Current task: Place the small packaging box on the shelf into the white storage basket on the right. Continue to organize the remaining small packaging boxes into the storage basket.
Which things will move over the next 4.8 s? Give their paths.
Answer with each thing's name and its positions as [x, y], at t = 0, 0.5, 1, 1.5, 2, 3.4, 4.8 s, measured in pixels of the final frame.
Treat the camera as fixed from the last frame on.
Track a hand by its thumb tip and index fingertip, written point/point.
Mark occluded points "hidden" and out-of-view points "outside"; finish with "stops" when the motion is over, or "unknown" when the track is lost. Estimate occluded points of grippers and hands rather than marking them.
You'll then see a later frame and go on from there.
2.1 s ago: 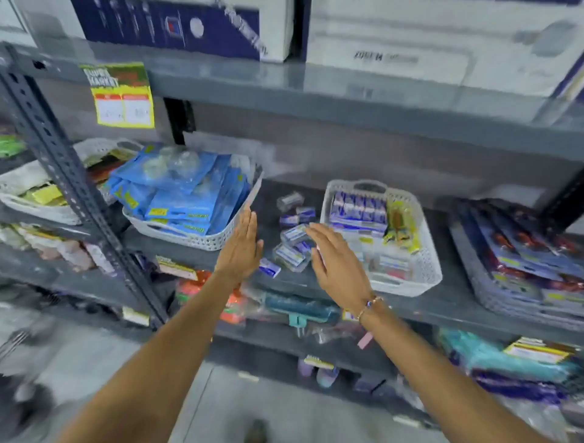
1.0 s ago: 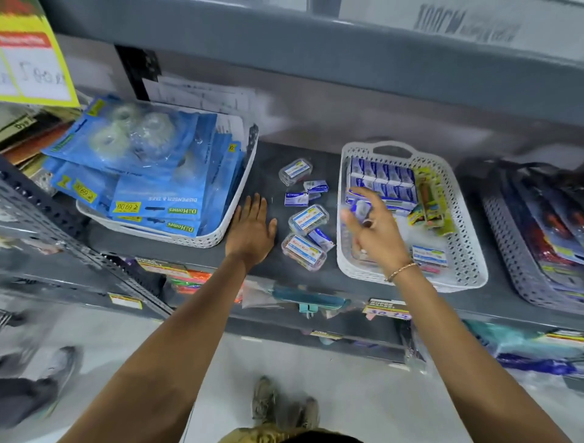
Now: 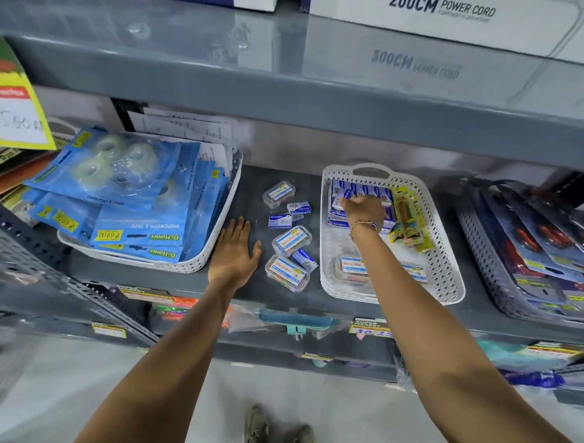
small blue and white box: [305, 260] [305, 260] [305, 246] [305, 230] hidden hidden hidden
small blue and white box: [298, 208] [298, 208] [298, 208] [298, 208] [298, 208] [280, 206] [294, 205]
right hand: [342, 198]/[348, 203] [340, 205]/[342, 219] [292, 252]/[299, 243] [301, 230]/[312, 226] [356, 203]/[360, 214] [277, 208]/[284, 204] [304, 196]/[301, 194]

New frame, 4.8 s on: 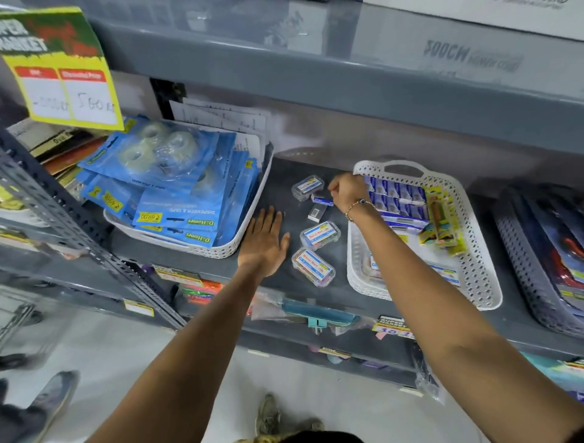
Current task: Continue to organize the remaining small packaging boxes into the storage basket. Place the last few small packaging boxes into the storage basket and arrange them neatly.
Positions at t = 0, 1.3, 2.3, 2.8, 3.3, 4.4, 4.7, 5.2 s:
small blue and white box: [322, 199] [414, 209] hidden hidden hidden hidden hidden hidden
small blue and white box: [317, 213] [317, 213] [317, 213] [308, 211] [376, 211] [425, 211] hidden hidden
right hand: [334, 190]/[330, 188] [422, 214]/[422, 208] [325, 191]/[332, 200] [307, 194]/[310, 201] [384, 204]/[373, 203] [428, 207]/[429, 213] [419, 213]/[416, 214] [401, 219]/[406, 206]

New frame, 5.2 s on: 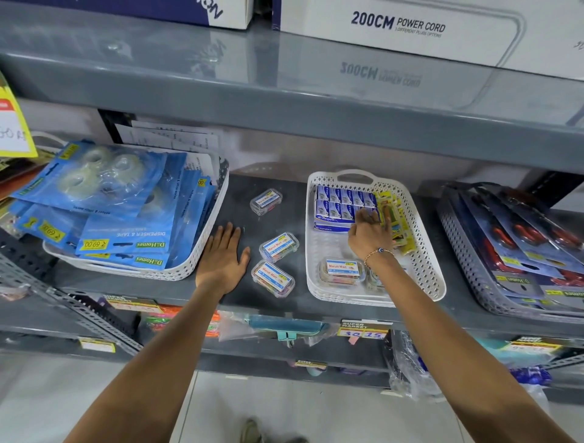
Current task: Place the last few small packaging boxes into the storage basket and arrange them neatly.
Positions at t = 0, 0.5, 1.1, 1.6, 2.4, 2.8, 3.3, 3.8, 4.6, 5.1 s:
clear plastic case with label: [273, 279] [273, 279] [273, 279] [273, 279] [273, 232] [278, 241] [293, 213] [337, 237] [341, 243] [341, 243]
clear plastic case with label: [279, 247] [279, 247] [279, 247] [279, 247] [279, 247] [273, 254] [282, 225] [331, 246] [338, 251] [338, 251]
right hand: [355, 225]/[359, 212] [343, 222]/[346, 209] [323, 222]/[326, 205] [311, 220]/[319, 203] [280, 248]/[270, 223] [285, 255]/[267, 235] [291, 240]/[291, 216] [339, 257]/[338, 230] [334, 230]/[332, 204] [277, 208]/[262, 190]

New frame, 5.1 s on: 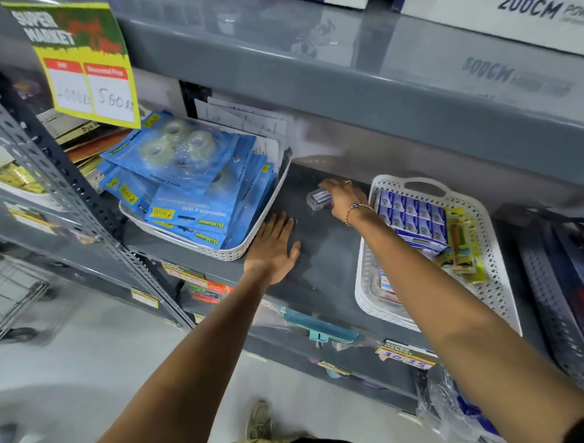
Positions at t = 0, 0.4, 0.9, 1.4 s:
clear plastic case with label: [319, 198] [318, 197] [449, 251] [438, 272]
right hand: [334, 206]/[321, 184] [326, 208]/[321, 186] [444, 274]/[450, 249] [442, 287]/[438, 270]

